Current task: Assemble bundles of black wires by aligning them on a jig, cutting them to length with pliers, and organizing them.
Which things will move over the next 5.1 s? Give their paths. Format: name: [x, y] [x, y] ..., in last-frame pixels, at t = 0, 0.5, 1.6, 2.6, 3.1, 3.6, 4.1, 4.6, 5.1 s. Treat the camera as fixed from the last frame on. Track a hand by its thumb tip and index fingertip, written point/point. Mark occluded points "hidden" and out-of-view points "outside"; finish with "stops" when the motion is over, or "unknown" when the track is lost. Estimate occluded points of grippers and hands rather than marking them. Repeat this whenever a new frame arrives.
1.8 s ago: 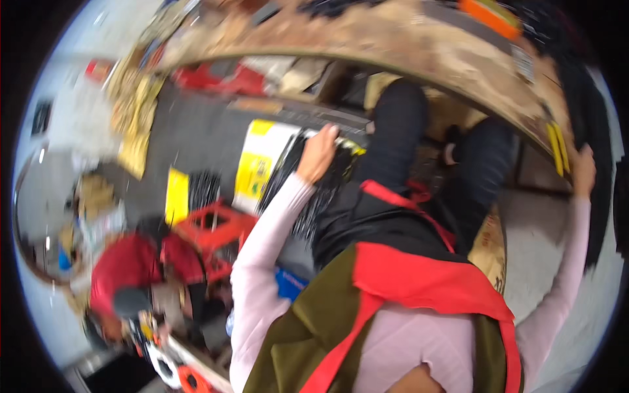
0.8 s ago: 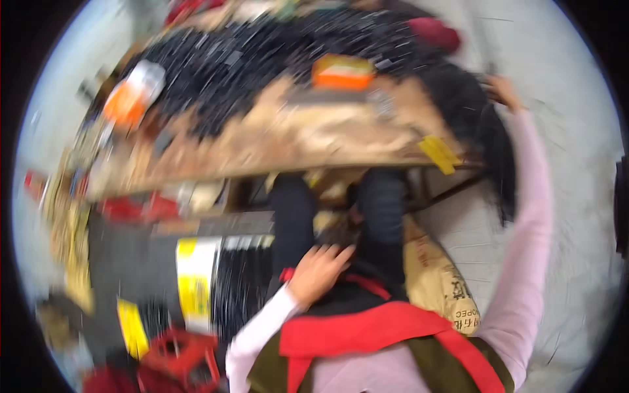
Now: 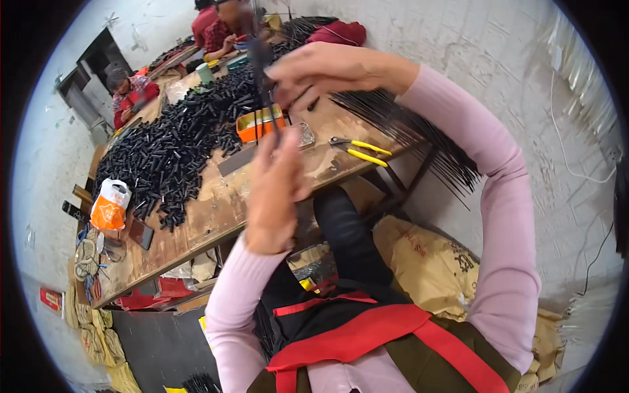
bundle of black ribs: [265, 93] [258, 150] [237, 154] [241, 186] [239, 193] [251, 187] [262, 187] [259, 178] [249, 178]
left hand: [297, 134]/[306, 135] [262, 156]/[279, 158] [247, 179]/[260, 164] [243, 193]/[265, 180] [232, 199]/[262, 191] [242, 181]/[269, 178] [235, 152]/[257, 150] [251, 194]/[255, 182] [250, 191]/[250, 177]
right hand: [279, 74]/[289, 89] [398, 142]/[402, 135] [240, 78]/[243, 90] [206, 115]/[197, 123] [209, 145]/[201, 154] [217, 152]/[211, 150] [268, 228]/[260, 227] [274, 221]/[266, 214] [298, 213]/[291, 201]

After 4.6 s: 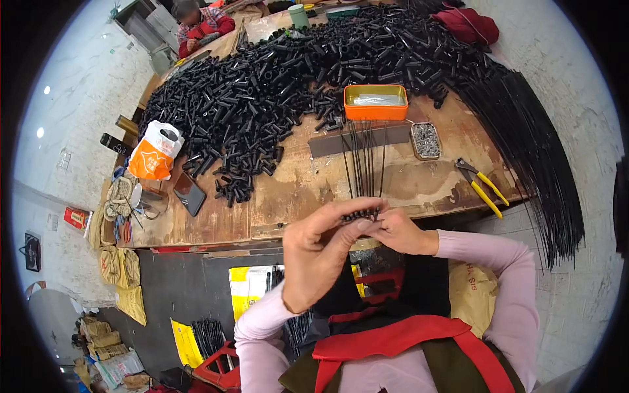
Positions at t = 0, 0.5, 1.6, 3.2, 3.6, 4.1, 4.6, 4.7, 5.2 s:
bundle of black ribs: [364, 187] [361, 197] [362, 202] [355, 192] [353, 206] [352, 215] [348, 213] [347, 213] [351, 218]
thin silver wire: hidden hidden hidden [375, 95] [369, 110] [375, 185] [374, 185] [376, 188] [377, 201]
left hand: [360, 223]/[367, 204] [359, 218]/[361, 194] [366, 218]/[371, 192] [379, 258]/[384, 215] [363, 214]/[361, 179] [356, 201]/[362, 181] [350, 198]/[357, 180] [347, 199]/[354, 179] [354, 215]/[363, 187]
right hand: [362, 236]/[355, 223] [397, 242]/[395, 226] [377, 241]/[377, 220] [379, 95]/[379, 92] [391, 120]/[377, 105] [424, 203]/[375, 184] [423, 197]/[374, 179] [427, 197]/[389, 177] [415, 203]/[405, 197]

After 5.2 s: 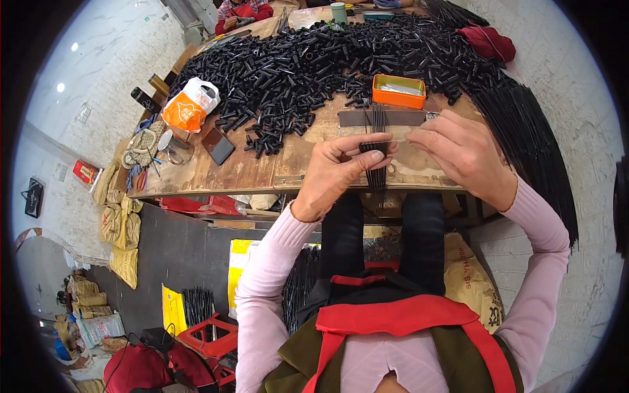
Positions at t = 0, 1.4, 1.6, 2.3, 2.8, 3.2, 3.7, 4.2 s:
thin silver wire: [398, 140] [397, 196] [397, 218] [394, 232] [397, 229] [399, 225] [405, 221] [407, 220]
thin silver wire: hidden [401, 90] [395, 91] [387, 107] [386, 107] [385, 108] [378, 107] [376, 107]
left hand: [379, 153]/[387, 135] [381, 199]/[396, 163] [369, 183]/[398, 162] [366, 182]/[397, 161] [366, 182]/[397, 161] [367, 183]/[397, 160] [368, 186]/[398, 162] [370, 189]/[398, 162]
right hand: [427, 148]/[420, 137] [403, 86]/[402, 83] [403, 90]/[402, 88] [409, 119]/[394, 106] [405, 117]/[393, 107] [401, 113]/[395, 109] [393, 111]/[389, 106] [396, 107]/[392, 102]

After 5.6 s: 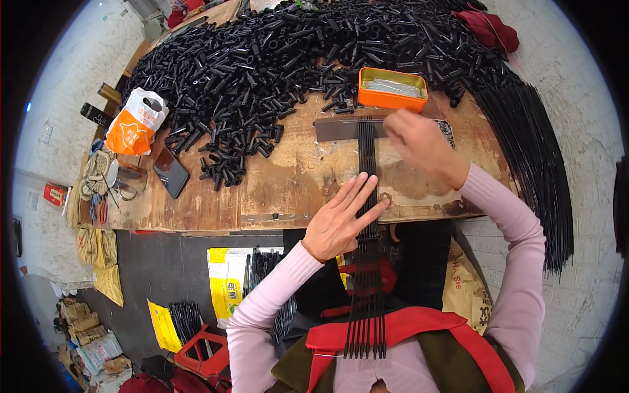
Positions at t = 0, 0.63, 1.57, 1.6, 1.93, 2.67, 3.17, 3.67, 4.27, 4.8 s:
bundle of black ribs: [368, 231] hidden [368, 230] [368, 230] [368, 229] [369, 198] [441, 244] [401, 234] [385, 230] [381, 227]
thin silver wire: [381, 119] [377, 118] [370, 118] [371, 118] [363, 117] [376, 120] [426, 325] hidden hidden hidden
right hand: [394, 137]/[387, 128] [404, 123]/[387, 112] [389, 118]/[385, 114] [388, 118]/[383, 113] [381, 114]/[376, 107] [375, 249]/[361, 240] [559, 55]/[509, 51] [514, 212]/[505, 170] [390, 246]/[375, 250] [378, 233]/[368, 226]

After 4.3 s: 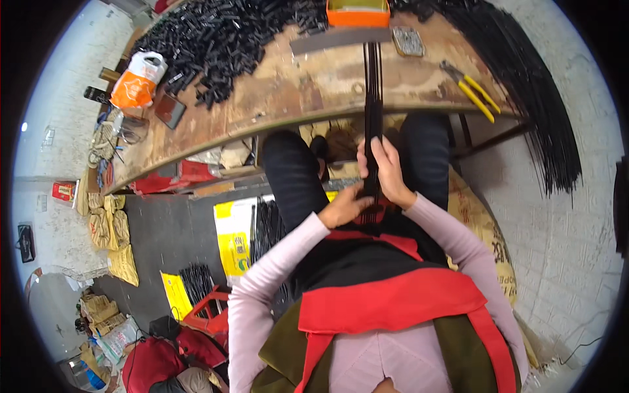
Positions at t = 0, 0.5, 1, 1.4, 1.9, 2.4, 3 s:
bundle of black ribs: [372, 133] [366, 126] [362, 126] [367, 124] [370, 124] [414, 179] [378, 249]
black plastic sleeve: hidden hidden outside [287, 23] [273, 26] [376, 139] [283, 154]
left hand: [372, 201]/[374, 190] [302, 64]/[303, 60] outside [292, 30]/[292, 21] [277, 25]/[270, 23] [441, 145]/[452, 107] [288, 130]/[290, 130]
right hand: [376, 139]/[363, 147] [363, 129]/[354, 128] [362, 137]/[350, 138] [365, 133]/[356, 131] [367, 135]/[357, 132] [364, 168]/[359, 161] [347, 189]/[344, 185]

